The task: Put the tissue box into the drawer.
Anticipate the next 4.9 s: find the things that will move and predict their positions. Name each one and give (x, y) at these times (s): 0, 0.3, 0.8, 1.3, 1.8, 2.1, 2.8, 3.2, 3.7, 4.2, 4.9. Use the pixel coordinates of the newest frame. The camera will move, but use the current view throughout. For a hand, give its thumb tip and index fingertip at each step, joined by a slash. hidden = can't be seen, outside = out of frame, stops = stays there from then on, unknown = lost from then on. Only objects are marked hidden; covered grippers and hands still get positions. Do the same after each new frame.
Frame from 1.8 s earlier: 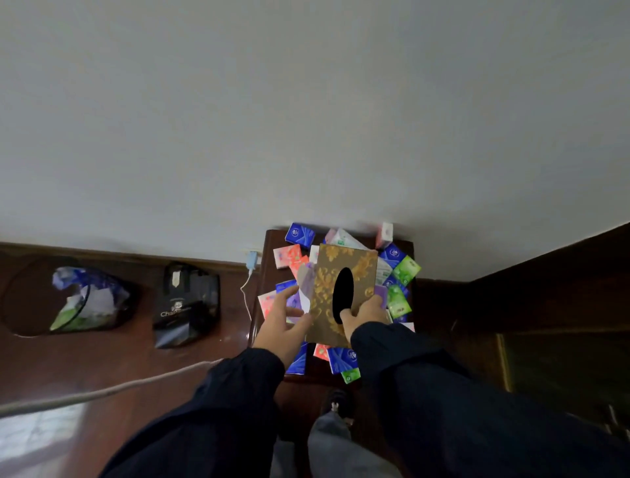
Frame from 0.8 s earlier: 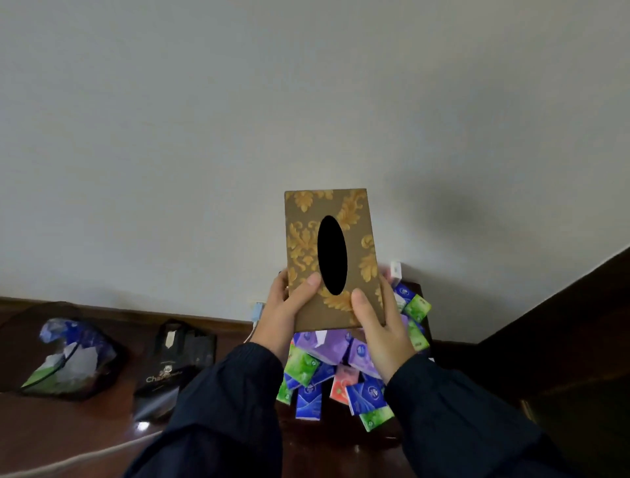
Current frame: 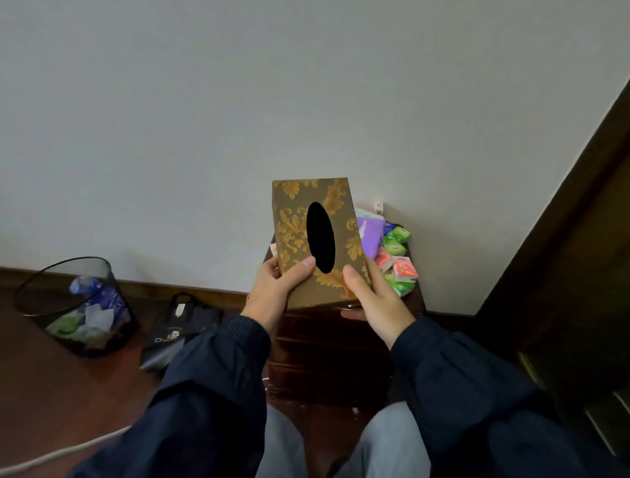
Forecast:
brown and gold tissue box: (319, 241) (318, 260) (331, 247) (337, 253) (327, 256) (309, 262) (251, 306) (277, 357) (307, 379) (302, 369) (299, 359)
lower wooden drawer: (330, 360) (330, 360) (330, 360) (330, 360) (333, 361) (332, 370) (328, 375) (337, 394) (328, 385) stops
left hand: (317, 262)/(304, 257) (320, 285)/(292, 273) (331, 267)/(309, 258) (333, 274)/(317, 264) (323, 276)/(304, 264) (306, 285)/(291, 275) (238, 324)/(238, 321) (266, 365)/(270, 373) (295, 368)/(302, 382) (276, 376)/(266, 371) (279, 378)/(268, 358)
right hand: (346, 266)/(351, 245) (382, 298)/(366, 302) (385, 351)/(403, 353) (385, 342)/(400, 350) (384, 348)/(401, 349) (387, 376)/(406, 370) (335, 405)/(320, 387) (328, 451)/(321, 435) (307, 364)/(307, 388) (304, 353)/(327, 366) (296, 349)/(320, 353)

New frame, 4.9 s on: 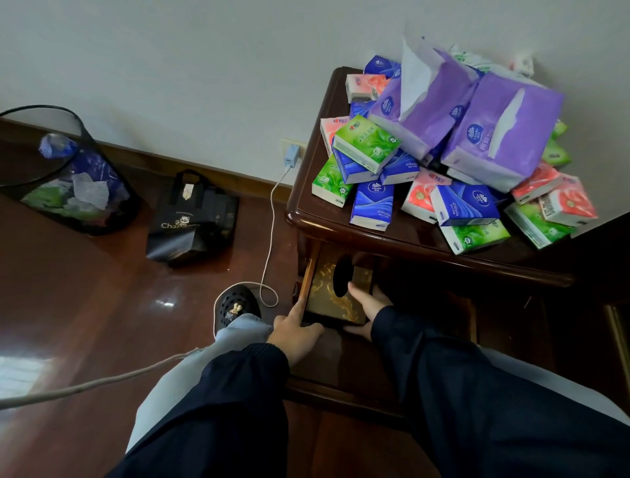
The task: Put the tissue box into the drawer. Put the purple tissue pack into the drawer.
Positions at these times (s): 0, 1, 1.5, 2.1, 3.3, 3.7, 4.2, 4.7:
brown and gold tissue box: (341, 289) (376, 292) stops
purple tissue pack with protruding tissue: (425, 102) (425, 102) (427, 93) (427, 89) (327, 319) (331, 314) (368, 317) (437, 334)
purple tissue pack: (503, 130) (503, 130) (495, 131) (505, 111) (419, 339) (396, 302) (419, 306) (419, 306)
left hand: (320, 323)/(303, 289) (429, 163)/(425, 179) (423, 120)/(363, 93) (427, 94)/(397, 88) (334, 352)/(324, 333) (339, 341)/(327, 321) (375, 348)/(368, 324) (423, 369)/(394, 319)
right hand: (343, 282)/(369, 285) (499, 177)/(490, 183) (506, 134)/(521, 152) (512, 115)/(514, 140) (411, 354)/(414, 346) (393, 314)/(418, 302) (405, 312)/(398, 322) (445, 366)/(447, 356)

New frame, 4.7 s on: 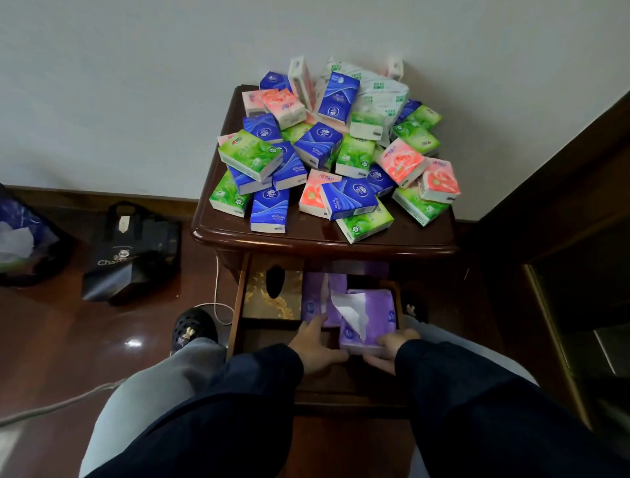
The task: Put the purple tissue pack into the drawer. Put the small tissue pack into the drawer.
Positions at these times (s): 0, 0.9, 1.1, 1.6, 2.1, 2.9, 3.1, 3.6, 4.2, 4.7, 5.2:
purple tissue pack with protruding tissue: (366, 319) (366, 306) (366, 304) (365, 299) (365, 290) stops
small blue tissue pack: (348, 197) (348, 197) (348, 197) (348, 197) (348, 197) (348, 197) (348, 197) (344, 195) (294, 288) (263, 365) (255, 369)
small green tissue pack: (250, 155) (250, 155) (250, 155) (250, 155) (250, 155) (250, 155) (250, 155) (254, 152) (218, 258) (208, 306) (219, 320)
left hand: (351, 354)/(326, 313) (332, 357)/(324, 320) (331, 356)/(324, 321) (317, 343)/(323, 316) (299, 344)/(296, 305) (319, 273)/(313, 267) (307, 235)/(310, 210) (280, 170)/(221, 122) (233, 284)/(201, 238) (229, 323)/(203, 292) (221, 319)/(217, 301)
right hand: (373, 347)/(377, 338) (357, 317)/(356, 327) (343, 320)/(345, 327) (345, 324)/(347, 320) (345, 308)/(343, 298) (359, 266)/(365, 255) (342, 225)/(375, 180) (329, 208)/(364, 177) (287, 320)/(291, 276) (260, 363)/(267, 344) (260, 364)/(267, 348)

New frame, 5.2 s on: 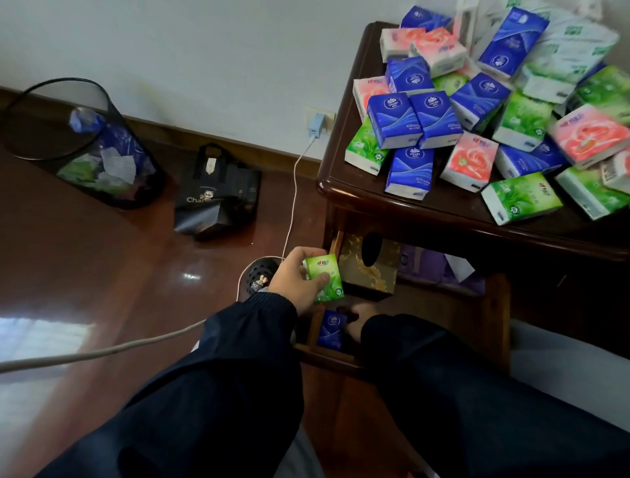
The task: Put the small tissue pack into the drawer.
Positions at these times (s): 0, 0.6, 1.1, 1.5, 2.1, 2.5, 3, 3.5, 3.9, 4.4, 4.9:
small green tissue pack: (324, 278) (358, 297) (360, 333) (358, 336) (366, 341) stops
small green tissue pack: (521, 198) (521, 198) (521, 198) (521, 198) (521, 198) (515, 202) (531, 236) (464, 296) (405, 343) (384, 343) (386, 345)
small blue tissue pack: (411, 172) (411, 172) (411, 172) (411, 172) (411, 172) (418, 162) (420, 172) (421, 204) (360, 286) (358, 295) (382, 310)
left hand: (325, 277)/(322, 258) (354, 285)/(348, 278) (322, 293)/(320, 282) (328, 296)/(323, 284) (431, 175)/(428, 161) (445, 198)/(423, 159) (446, 200)/(409, 172) (430, 236)/(408, 189) (373, 306)/(348, 253) (375, 318)/(356, 286) (377, 303)/(371, 284)
right hand: (341, 326)/(346, 312) (362, 300)/(362, 270) (370, 335)/(366, 316) (370, 335)/(368, 317) (494, 219)/(518, 189) (494, 224)/(526, 199) (492, 273)/(533, 208) (454, 284)/(458, 270) (404, 333)/(403, 322) (393, 339)/(387, 327) (400, 295)/(395, 290)

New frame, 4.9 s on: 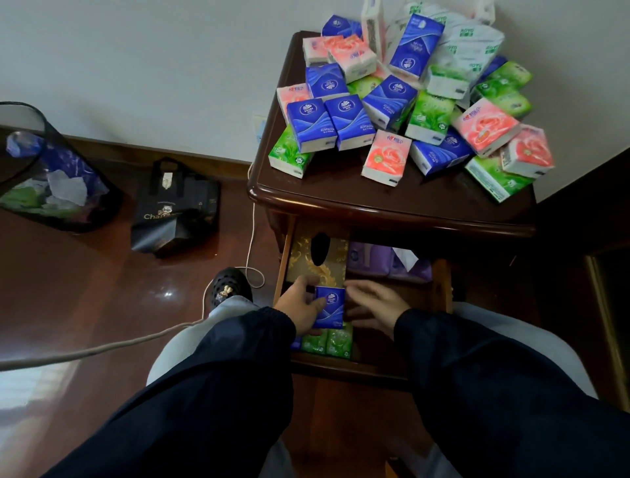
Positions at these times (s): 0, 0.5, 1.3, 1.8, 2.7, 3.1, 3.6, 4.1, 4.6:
small blue tissue pack: (330, 306) (370, 327) (363, 341) stops
small blue tissue pack: (349, 121) (349, 121) (349, 121) (349, 121) (346, 119) (378, 210) (399, 327) (389, 347) (391, 347)
small blue tissue pack: (311, 124) (311, 124) (311, 124) (311, 124) (309, 125) (328, 213) (335, 295) (345, 309) (358, 315)
left hand: (324, 300)/(319, 282) (323, 316)/(325, 301) (327, 321)/(317, 322) (315, 150)/(301, 203) (329, 148)/(287, 90) (352, 243)/(327, 183) (354, 325)/(333, 279) (351, 318)/(348, 292) (356, 327)/(343, 283)
right hand: (345, 290)/(343, 286) (377, 322)/(372, 308) (366, 337)/(351, 315) (368, 187)/(350, 161) (347, 149)/(340, 76) (367, 244)/(364, 182) (393, 324)/(394, 306) (396, 344)/(388, 329) (373, 295)/(371, 287)

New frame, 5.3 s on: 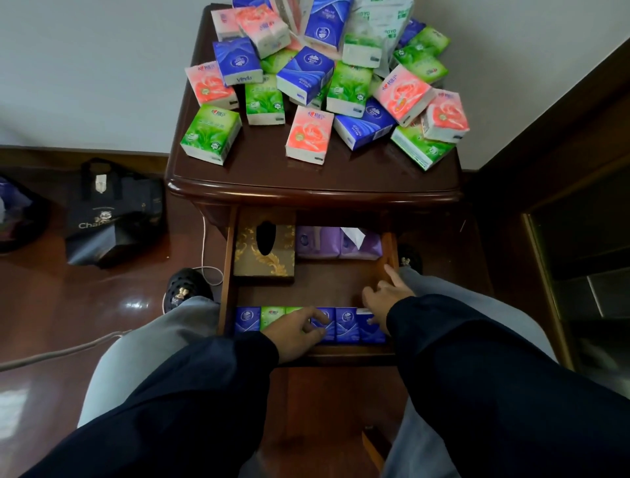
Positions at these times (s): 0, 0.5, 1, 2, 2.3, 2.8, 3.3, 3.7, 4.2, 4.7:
upper wooden drawer: (313, 208) (313, 208) (313, 208) (319, 222) (319, 228) (319, 260) (318, 272) (306, 290) stops
small green tissue pack: (211, 133) (211, 133) (211, 133) (211, 133) (211, 133) (211, 133) (211, 133) (211, 133) (214, 129) (171, 197)
small pink tissue pack: (309, 134) (309, 134) (309, 134) (309, 134) (309, 134) (309, 134) (309, 134) (309, 134) (303, 141) (245, 250)
left hand: (326, 327)/(327, 321) (321, 330)/(322, 326) (288, 256)/(265, 249) (242, 203)/(178, 219) (243, 236)/(181, 226) (308, 298)/(281, 315) (309, 315)/(287, 331) (280, 215)/(275, 202) (240, 159)/(215, 127) (185, 209)/(160, 205)
right hand: (372, 313)/(370, 297) (367, 316)/(359, 304) (349, 248)/(376, 233) (382, 218)/(442, 224) (383, 245)/(407, 224) (334, 337)/(369, 319) (325, 342)/(362, 353) (331, 211)/(331, 181) (291, 180)/(304, 146) (238, 284)/(257, 242)

